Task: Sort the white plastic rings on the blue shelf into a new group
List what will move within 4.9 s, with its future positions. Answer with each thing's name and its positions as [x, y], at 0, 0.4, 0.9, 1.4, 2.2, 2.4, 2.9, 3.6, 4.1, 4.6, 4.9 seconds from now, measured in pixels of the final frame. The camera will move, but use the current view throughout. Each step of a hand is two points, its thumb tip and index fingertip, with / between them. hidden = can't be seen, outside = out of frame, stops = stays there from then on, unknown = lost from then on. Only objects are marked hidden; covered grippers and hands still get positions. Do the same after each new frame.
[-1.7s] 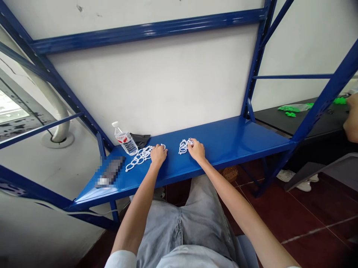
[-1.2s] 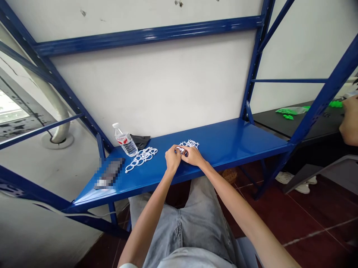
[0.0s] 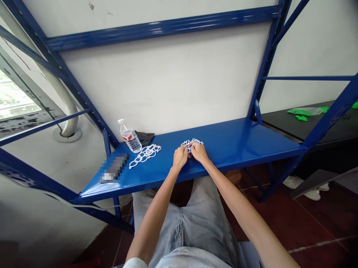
white plastic ring: hidden [156, 148] [183, 150] [184, 152] [189, 152] [189, 152] [183, 150] hidden hidden hidden hidden
white plastic ring: hidden hidden hidden hidden hidden hidden hidden [166, 149] [177, 149] [184, 153] [183, 154]
left hand: [187, 147]/[191, 148] [155, 151]/[156, 152] [182, 152]/[183, 154] [186, 150]/[186, 157] [191, 153]/[192, 158] [191, 153]/[191, 158] [181, 148]/[182, 149] [167, 153]/[168, 154] [180, 152]/[181, 147] [186, 156]/[186, 155] [183, 154]/[183, 160]
right hand: [193, 147]/[188, 145] [194, 144]/[195, 137] [185, 153]/[181, 145] [186, 152]/[181, 147] [185, 145]/[190, 158] [186, 143]/[190, 156] [185, 148]/[185, 151] [185, 149]/[183, 150] [186, 147]/[186, 153] [186, 152]/[185, 154] [184, 153]/[181, 154]

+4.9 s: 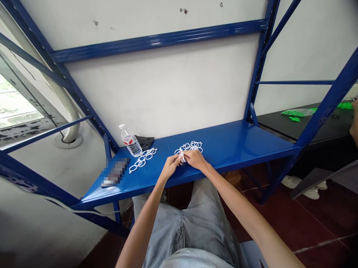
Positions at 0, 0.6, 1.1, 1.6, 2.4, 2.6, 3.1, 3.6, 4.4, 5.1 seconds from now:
white plastic ring: hidden hidden hidden hidden hidden hidden [150, 148] [177, 153] [173, 157] [175, 158]
left hand: [183, 156]/[183, 162] [179, 153]/[181, 160] [185, 157]/[184, 163] [184, 157]/[183, 163] [152, 155]/[148, 150] [152, 154]/[151, 153] [150, 150]/[150, 150] [179, 150]/[180, 152] [175, 155]/[175, 155] [175, 156]/[176, 157]
right hand: [183, 155]/[180, 156] [183, 154]/[183, 158] [185, 155]/[185, 158] [185, 152]/[186, 158] [193, 149]/[193, 142] [193, 147]/[192, 142] [190, 148]/[187, 144] [181, 158]/[179, 153] [182, 152]/[180, 151] [184, 154]/[180, 153]

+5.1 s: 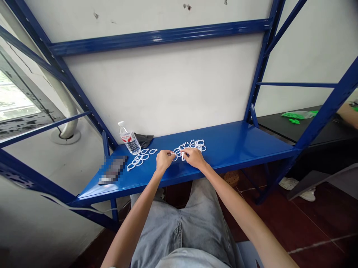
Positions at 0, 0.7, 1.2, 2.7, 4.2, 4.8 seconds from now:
white plastic ring: [174, 157] [185, 158] [183, 156] hidden hidden hidden
white plastic ring: hidden hidden hidden hidden [144, 151] [184, 151]
left hand: [175, 155]/[175, 155] [187, 159]/[186, 151] [186, 159]/[188, 152] [172, 150]/[172, 147] [145, 153]/[143, 156] [185, 153]/[186, 155]
right hand: [183, 153]/[179, 152] [183, 155]/[183, 157] [185, 154]/[183, 155] [187, 147]/[187, 151] [191, 144]/[189, 148] [186, 149]/[185, 154]

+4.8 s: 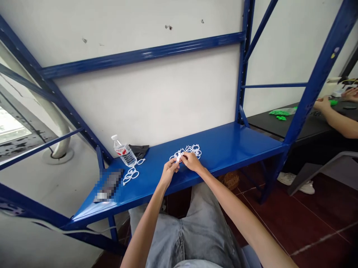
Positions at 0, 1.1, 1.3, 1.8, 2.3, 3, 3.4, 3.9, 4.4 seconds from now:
white plastic ring: hidden hidden hidden hidden [135, 172] [174, 157] [176, 158] [177, 160] [181, 161]
left hand: [179, 160]/[181, 162] [180, 163]/[181, 171] [179, 163]/[181, 171] [142, 171]/[142, 166] [135, 173]/[132, 174] [173, 155]/[173, 157] [178, 159]/[179, 160] [180, 161]/[179, 165] [182, 162]/[180, 169]
right hand: [181, 156]/[180, 161] [179, 160]/[179, 166] [178, 158]/[181, 165] [187, 155]/[186, 147] [190, 154]/[187, 147] [176, 158]/[176, 158] [181, 158]/[177, 157] [180, 159]/[184, 164] [179, 156]/[183, 165]

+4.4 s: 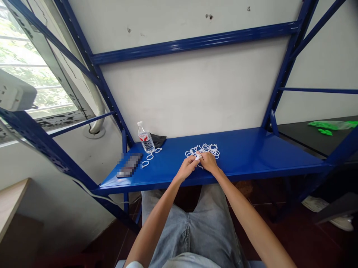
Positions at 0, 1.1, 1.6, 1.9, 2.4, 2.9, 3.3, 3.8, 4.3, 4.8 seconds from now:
white plastic ring: [198, 158] [180, 157] hidden hidden hidden hidden hidden hidden hidden hidden
white plastic ring: [150, 157] [150, 157] [150, 157] [150, 157] [151, 156] [151, 156] [192, 154] [194, 159] [194, 158] hidden
left hand: [200, 159]/[196, 165] [184, 155]/[183, 157] [168, 155]/[167, 152] [149, 166]/[149, 166] [152, 150]/[148, 151] [149, 158]/[152, 154] [190, 158]/[189, 150] [195, 159]/[193, 153] [196, 159]/[195, 152] [174, 151]/[174, 147]
right hand: [197, 152]/[199, 162] [198, 152]/[197, 156] [204, 148]/[203, 147] [204, 148]/[202, 147] [204, 148]/[202, 150] [203, 148]/[200, 151] [194, 156]/[192, 152] [196, 158]/[191, 156] [196, 155]/[195, 158] [203, 151]/[202, 151]

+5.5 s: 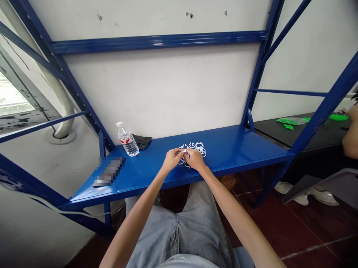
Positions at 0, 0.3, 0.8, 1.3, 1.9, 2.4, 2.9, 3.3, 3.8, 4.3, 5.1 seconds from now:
pile of white plastic rings: [192, 151] [192, 151] [185, 155] [180, 153] [176, 155] [142, 162] [131, 168] [130, 168] [131, 166] [134, 164] [132, 166]
left hand: [184, 151]/[184, 154] [186, 153]/[187, 156] [187, 162]/[185, 152] [180, 158]/[178, 150] [187, 160]/[184, 151] [165, 161]/[163, 153] [164, 163]/[159, 153] [163, 164]/[159, 153] [161, 163]/[158, 156] [162, 160]/[163, 156] [164, 160]/[165, 160]
right hand: [184, 153]/[181, 153] [187, 148]/[185, 150] [194, 147]/[194, 142] [184, 153]/[184, 149] [184, 145]/[186, 143] [162, 148]/[161, 150] [175, 146]/[178, 144] [160, 158]/[159, 153] [168, 164]/[165, 161] [173, 155]/[172, 157] [184, 150]/[183, 148]

